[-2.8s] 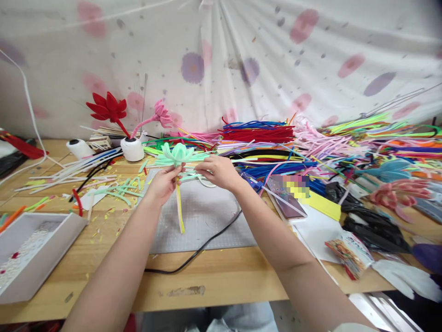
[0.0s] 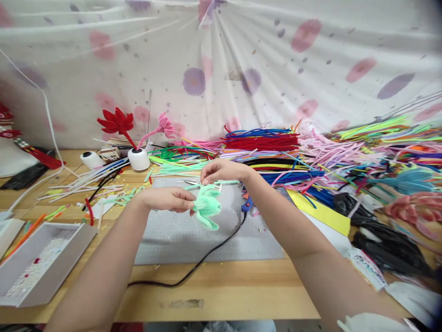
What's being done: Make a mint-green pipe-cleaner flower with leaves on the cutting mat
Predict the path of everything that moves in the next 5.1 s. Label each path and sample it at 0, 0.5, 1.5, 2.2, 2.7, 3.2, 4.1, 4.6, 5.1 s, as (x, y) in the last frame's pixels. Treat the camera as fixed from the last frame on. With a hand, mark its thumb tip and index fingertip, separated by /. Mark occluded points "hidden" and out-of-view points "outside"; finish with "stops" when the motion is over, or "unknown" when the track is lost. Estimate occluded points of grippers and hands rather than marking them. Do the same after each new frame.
mint-green flower with yellow stem: (206, 205) (189, 184) (193, 177) (180, 173) (152, 173) (159, 175) (148, 180) stops
mint-green pipe cleaner: hidden hidden hidden hidden (190, 207) (194, 211) (196, 229) (195, 219) (184, 230)
left hand: (189, 202)/(184, 199) (188, 192)/(187, 194) (194, 185)/(191, 188) (185, 181)/(183, 188) (153, 182)/(151, 187) (176, 185)/(173, 177) (191, 197)/(190, 194) (196, 203)/(196, 200) (244, 198)/(246, 208)
right hand: (202, 184)/(202, 186) (219, 147)/(217, 142) (201, 189)/(206, 164) (186, 178)/(181, 172) (212, 191)/(209, 188) (214, 190)/(210, 188) (212, 194)/(209, 190) (240, 198)/(253, 183) (238, 205)/(245, 193)

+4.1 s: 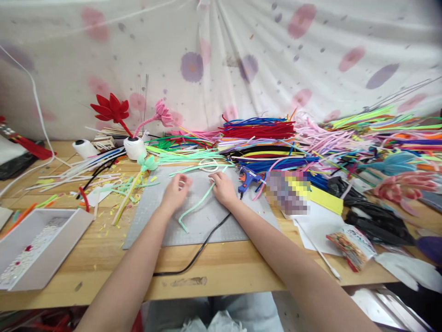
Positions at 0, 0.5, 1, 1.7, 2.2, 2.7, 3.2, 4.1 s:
blue glue gun: (249, 178) (247, 176) (242, 177) (162, 154) (177, 157) (167, 161) (178, 172) (175, 177)
white box of beads: (36, 247) (36, 247) (36, 247) (36, 247) (36, 247) (36, 247) (12, 250) (110, 165)
mint-green pipe cleaner: (196, 206) (195, 196) (186, 203) stops
left hand: (189, 182)/(188, 180) (195, 189)/(195, 186) (242, 180)/(244, 190) (180, 167)/(171, 167) (183, 171)/(181, 171) (143, 178)/(143, 176) (69, 219)/(62, 210) (124, 173)/(129, 165)
right hand: (210, 180)/(207, 176) (238, 184)/(250, 168) (236, 187)/(243, 176) (229, 181)/(231, 170) (170, 190)/(170, 176) (156, 187)/(158, 178) (170, 192)/(172, 186) (169, 197)/(170, 190)

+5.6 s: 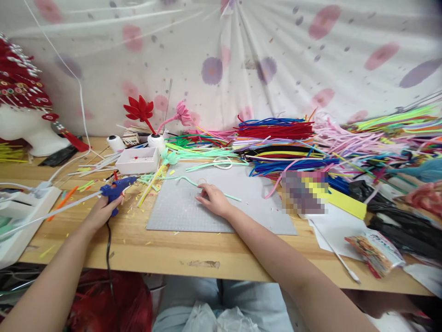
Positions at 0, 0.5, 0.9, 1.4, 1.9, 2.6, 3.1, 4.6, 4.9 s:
mint-green flower with yellow stem: (168, 160) (168, 160) (168, 160) (170, 159) (191, 163) stops
mint-green pipe cleaner: (203, 188) (202, 189) (203, 186) (208, 180) (218, 175) (219, 177) (213, 175) (216, 178) (217, 182)
left hand: (125, 196)/(123, 197) (123, 202)/(120, 196) (120, 221)/(108, 218) (162, 178)/(160, 179) (204, 179)/(201, 184) (203, 189)/(202, 190) (192, 173)/(189, 182) (221, 189)/(220, 192) (223, 191)/(222, 191)
right hand: (197, 198)/(197, 189) (197, 198)/(197, 191) (202, 194)/(200, 189) (219, 183)/(218, 182) (231, 170)/(229, 171) (234, 168)/(232, 169) (233, 172)/(231, 174) (216, 176)/(217, 177) (216, 177)/(214, 181)

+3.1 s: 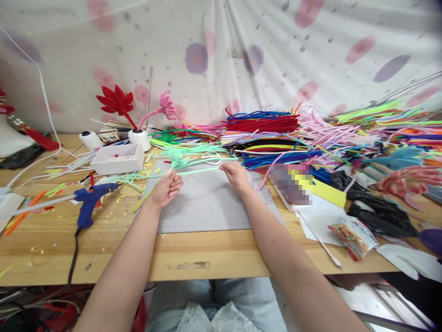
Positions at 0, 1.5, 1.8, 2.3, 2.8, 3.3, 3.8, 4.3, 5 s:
mint-green pipe cleaner: (200, 172) (204, 175) (206, 179) (205, 178) (213, 180) (219, 186) (210, 178) (213, 182) (197, 198)
left hand: (177, 170)/(175, 180) (210, 186)/(209, 189) (211, 188)/(211, 188) (211, 186)/(210, 187) (214, 192)/(211, 192) (217, 203)/(215, 205) (211, 192)/(209, 194) (211, 195)/(208, 200) (208, 179)/(208, 182)
right hand: (221, 167)/(220, 169) (204, 173)/(205, 174) (205, 174)/(203, 178) (208, 172)/(205, 175) (211, 170)/(207, 169) (237, 152)/(232, 160) (221, 159)/(210, 163) (216, 164)/(213, 165) (204, 171)/(199, 173)

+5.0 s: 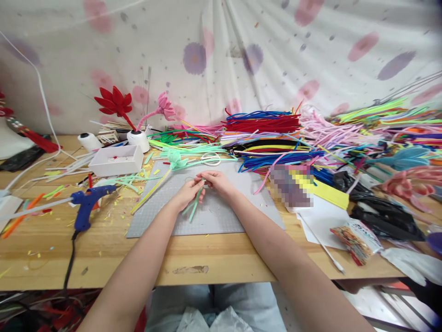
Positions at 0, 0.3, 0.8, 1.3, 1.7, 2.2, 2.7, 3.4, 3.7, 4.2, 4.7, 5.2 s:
white-handled scissors: (207, 160) (207, 160) (207, 160) (207, 160) (207, 160) (207, 160) (218, 172) (214, 180) (215, 180) (215, 176) (216, 175) (225, 173)
mint-green pipe cleaner: (195, 200) (177, 190) (173, 187) (168, 191) (175, 190) (175, 187) (184, 191) (192, 169) (190, 167) (205, 174) (207, 176) (199, 195)
mint-green pipe cleaner: hidden hidden hidden (195, 168) (202, 173) stops
left hand: (207, 180)/(207, 184) (182, 168)/(183, 174) (174, 165)/(176, 171) (171, 167)/(175, 169) (180, 176)/(180, 173) (179, 174)/(177, 174) (191, 173)/(188, 172) (192, 171)/(191, 170) (191, 170)/(190, 169) (203, 174)/(202, 175) (202, 176)/(203, 178) (195, 175)/(195, 170)
right hand: (202, 172)/(198, 175) (213, 162)/(211, 158) (222, 158)/(219, 158) (222, 161)/(219, 163) (214, 159)/(209, 158) (218, 159)/(216, 154) (223, 164)/(211, 180) (221, 163)/(207, 189) (223, 164)/(209, 190) (224, 161)/(208, 183) (226, 159)/(214, 178) (226, 184)/(228, 180)

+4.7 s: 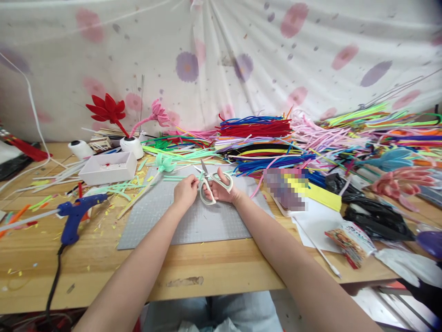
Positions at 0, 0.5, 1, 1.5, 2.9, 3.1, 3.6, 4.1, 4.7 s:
white-handled scissors: (210, 182) (219, 180) (226, 190) (226, 190) (226, 190) (229, 190) (233, 178) (227, 173) (198, 175)
mint-green pipe cleaner: (200, 184) (192, 204) stops
mint-green pipe cleaner: (173, 180) (198, 179) (203, 176) (196, 155) (183, 170) (179, 170) (179, 172) (173, 169) (187, 181)
left hand: (197, 183)/(198, 185) (189, 181)/(189, 177) (183, 175)/(185, 175) (185, 172)/(190, 174) (179, 182)/(180, 185) (175, 183)/(173, 185) (174, 185)/(173, 187) (170, 182)/(169, 183) (185, 185)/(185, 188)
right hand: (220, 165)/(208, 184) (220, 190)/(223, 186) (221, 180)/(218, 169) (204, 159)/(208, 165) (222, 179)/(220, 177) (235, 191)/(230, 183) (235, 183)/(231, 180) (221, 180)/(225, 171) (202, 160)/(190, 184)

